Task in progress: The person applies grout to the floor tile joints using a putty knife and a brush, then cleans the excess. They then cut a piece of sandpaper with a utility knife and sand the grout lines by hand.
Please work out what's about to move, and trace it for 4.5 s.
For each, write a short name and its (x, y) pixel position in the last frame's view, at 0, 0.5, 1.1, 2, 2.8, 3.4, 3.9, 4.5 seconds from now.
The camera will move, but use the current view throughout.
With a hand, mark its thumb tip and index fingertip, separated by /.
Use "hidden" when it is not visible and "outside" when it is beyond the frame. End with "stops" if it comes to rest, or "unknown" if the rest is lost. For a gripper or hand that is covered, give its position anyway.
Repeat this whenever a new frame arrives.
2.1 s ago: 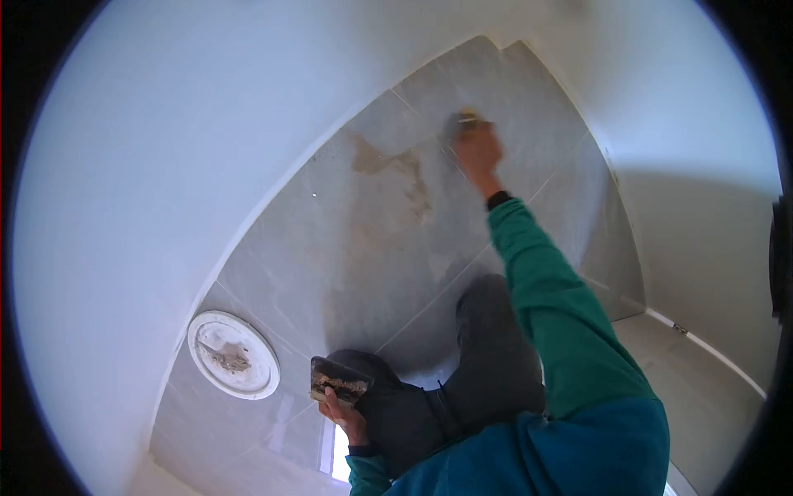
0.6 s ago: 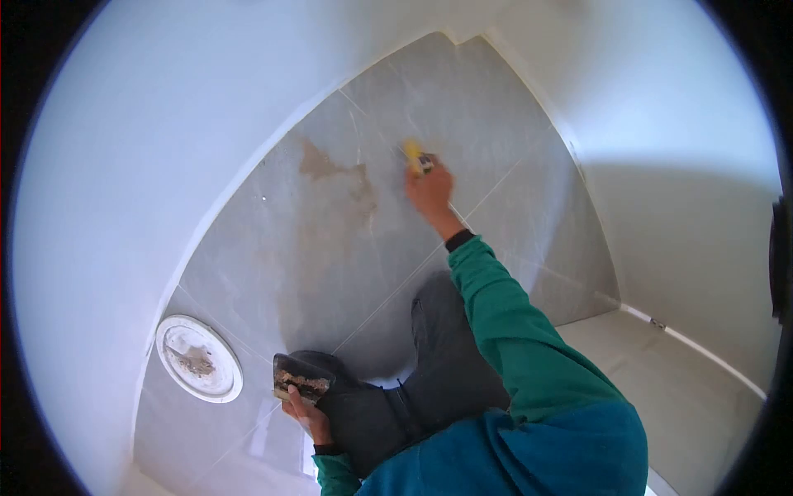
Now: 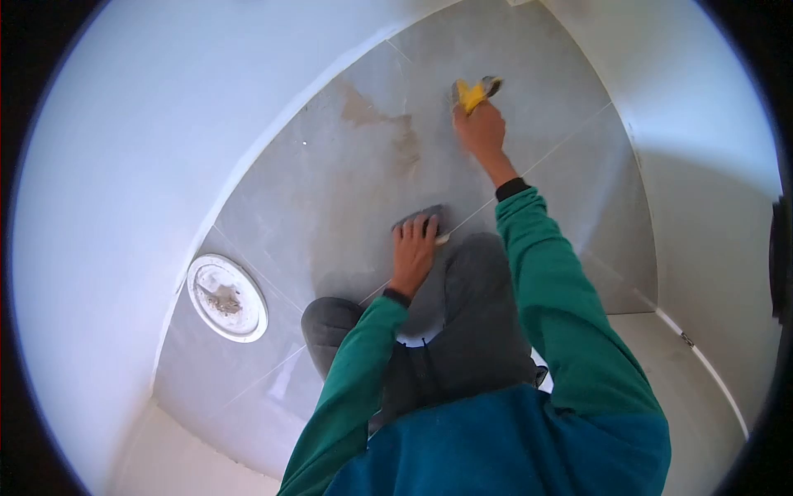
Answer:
yellow-handled paintbrush: (471, 94) (436, 115) (478, 147) (267, 259) (256, 230) (242, 228) (269, 253) (270, 212)
wide dirty putty knife: (424, 221) (380, 187) (329, 154) (269, 350) (267, 345) (259, 296) (242, 302) (238, 296)
left hand: (427, 237)/(434, 215) (373, 204)/(379, 186) (326, 165)/(326, 167) (261, 358)/(265, 346) (261, 355)/(261, 344) (252, 302)/(255, 296) (234, 303)/(239, 297) (231, 299)/(241, 295)
right hand: (457, 105)/(473, 107) (424, 120)/(437, 110) (462, 162)/(479, 160) (268, 277)/(277, 268) (258, 251)/(269, 239) (244, 244)/(255, 232) (269, 268)/(281, 252) (266, 233)/(287, 215)

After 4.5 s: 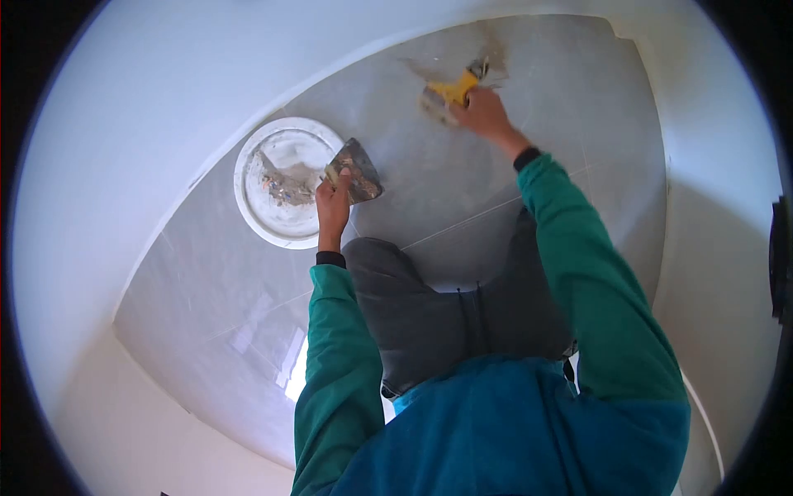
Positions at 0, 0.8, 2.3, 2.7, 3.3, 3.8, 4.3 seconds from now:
yellow-handled paintbrush: (454, 91) (548, 28) (506, 24) (471, 30) (387, 66) (460, 58) (493, 69)
wide dirty putty knife: (356, 171) (394, 72) (396, 112) (404, 93) (383, 119) (369, 108) (423, 66)
left hand: (350, 170)/(353, 175) (388, 69)/(377, 75) (390, 109)/(386, 113) (398, 91)/(393, 96) (375, 116)/(370, 117) (365, 105)/(357, 106) (426, 64)/(408, 59)
right hand: (444, 106)/(462, 102) (544, 37)/(552, 32) (516, 38)/(513, 24) (476, 37)/(471, 19) (390, 67)/(385, 61) (472, 60)/(460, 48) (501, 76)/(492, 60)

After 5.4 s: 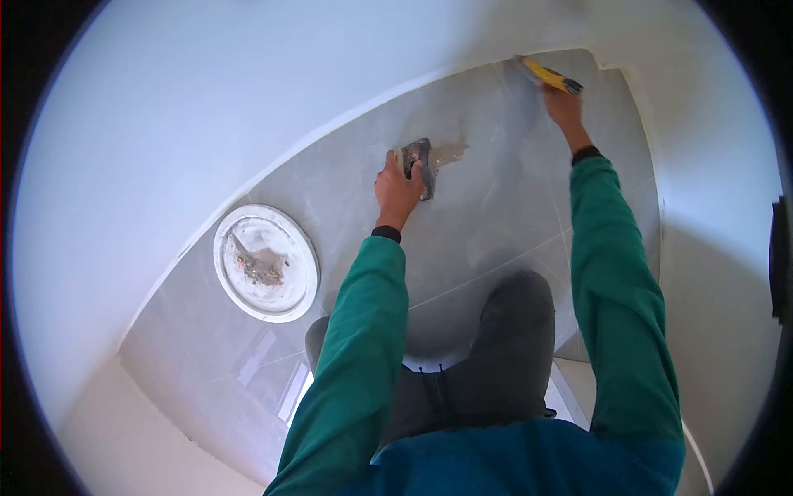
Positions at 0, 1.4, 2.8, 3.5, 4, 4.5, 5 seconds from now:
yellow-handled paintbrush: (545, 74) (547, 139) (456, 196) (429, 226) (424, 215) (472, 174) (358, 269)
wide dirty putty knife: (419, 165) (426, 188) (404, 218) (399, 222) (399, 224) (398, 227) (326, 268)
left hand: (419, 164)/(398, 157) (421, 189)/(402, 182) (397, 222)/(385, 236) (393, 226)/(386, 229) (392, 228)/(384, 235) (391, 234)/(385, 240) (329, 277)/(325, 278)
right hand: (538, 84)/(542, 72) (542, 142)/(544, 127) (456, 209)/(453, 187) (422, 235)/(427, 217) (420, 225)/(420, 209) (461, 187)/(474, 174) (339, 281)/(349, 262)

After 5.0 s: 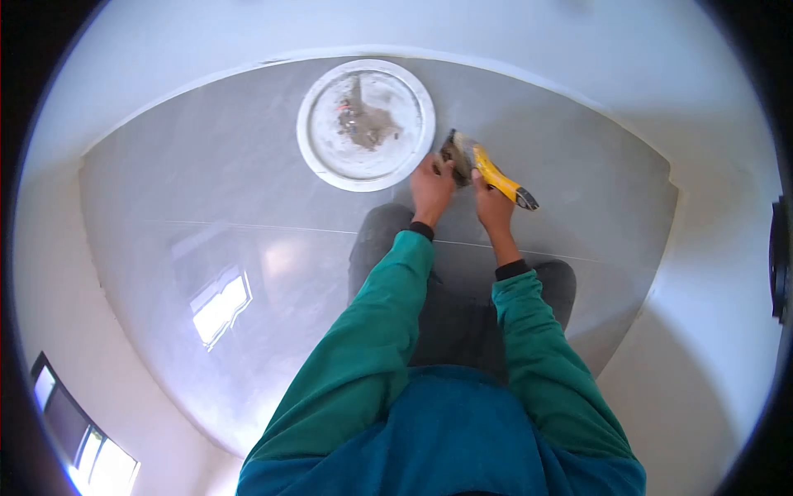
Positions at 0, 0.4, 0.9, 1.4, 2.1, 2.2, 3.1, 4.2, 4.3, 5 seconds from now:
yellow-handled paintbrush: (493, 174) (420, 150) (416, 151) (412, 154) (404, 166) (471, 183) (532, 223) (609, 181) (597, 166) (620, 154)
wide dirty putty knife: (455, 156) (342, 137) (343, 146) (338, 146) (358, 151) (362, 155) (483, 212) (566, 183) (543, 153) (548, 136)
left hand: (453, 164)/(444, 164) (346, 150)/(342, 144) (335, 144)/(327, 131) (330, 142)/(323, 127) (347, 148)/(344, 138) (352, 151)/(349, 142) (481, 202)/(475, 197) (571, 185)/(562, 168) (549, 150)/(537, 140) (555, 134)/(547, 122)
right hand: (474, 171)/(482, 165) (396, 150)/(409, 144) (390, 160)/(404, 153) (393, 157)/(400, 154) (408, 181)/(411, 168) (451, 194)/(460, 183) (521, 229)/(525, 234) (607, 194)/(613, 185) (603, 183)/(607, 171) (622, 161)/(624, 154)

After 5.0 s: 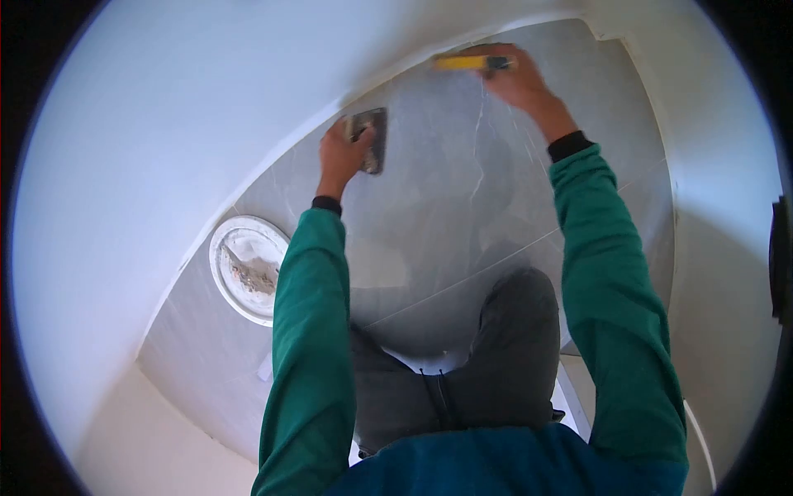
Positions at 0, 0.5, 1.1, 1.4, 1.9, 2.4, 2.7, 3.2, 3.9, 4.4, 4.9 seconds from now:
yellow-handled paintbrush: (463, 62) (479, 141) (565, 210) (593, 209) (453, 201) (569, 157) (481, 185) (468, 249) (483, 234) (404, 253) (289, 320)
wide dirty putty knife: (369, 138) (407, 197) (419, 260) (462, 210) (334, 255) (441, 199) (390, 244) (418, 249) (427, 242) (396, 257) (259, 325)
left hand: (372, 129)/(357, 124) (408, 192)/(399, 186) (418, 260)/(401, 263) (461, 211)/(446, 216) (328, 252)/(314, 256) (439, 195)/(415, 184) (387, 246)/(374, 249) (414, 252)/(404, 258) (422, 247)/(412, 250) (398, 252)/(392, 252) (263, 333)/(257, 326)
right hand: (474, 66)/(469, 54) (487, 147)/(477, 126) (554, 216)/(556, 204) (575, 218)/(588, 215) (440, 212)/(463, 197) (560, 165)/(566, 145) (483, 199)/(482, 171) (471, 252)/(460, 237) (475, 245)/(480, 227) (407, 266)/(406, 244) (282, 333)/(272, 312)

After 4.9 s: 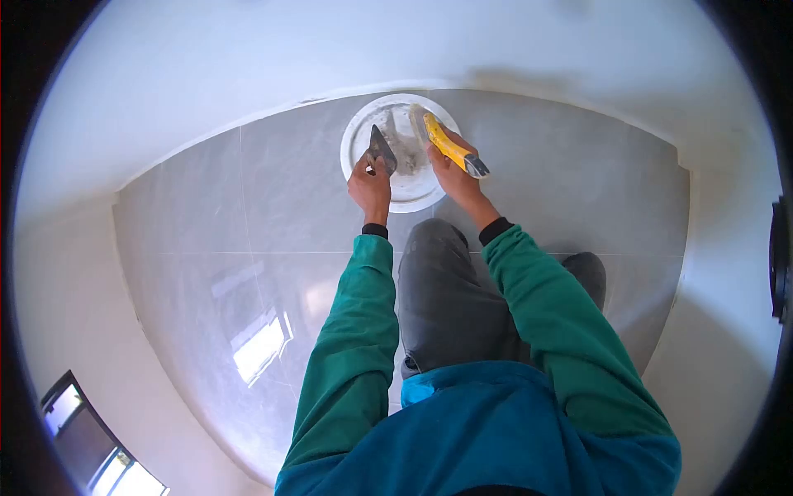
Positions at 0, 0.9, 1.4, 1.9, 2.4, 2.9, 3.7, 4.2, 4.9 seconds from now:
yellow-handled paintbrush: (444, 140) (468, 179) (497, 208) (487, 208) (486, 209) (481, 206) (471, 201) (467, 198) (370, 197)
wide dirty putty knife: (380, 151) (417, 186) (469, 205) (466, 199) (464, 204) (456, 203) (442, 201) (440, 200) (338, 219)
white paint bucket with tools inside: hidden hidden (627, 473) (627, 473) (627, 473) (627, 473) (572, 494) (580, 481) (567, 495)
white panel door: (641, 456) (641, 456) (641, 456) (674, 438) (681, 359) (681, 366) (681, 376) stops
left hand: (381, 156)/(375, 153) (418, 179)/(420, 163) (479, 188)/(477, 170) (474, 189)/(472, 168) (475, 191)/(469, 172) unknown
right hand: (431, 146)/(434, 131) (456, 206)/(461, 186) (554, 380)/(555, 384) (628, 378)/(654, 365) (727, 338)/(729, 337) unknown

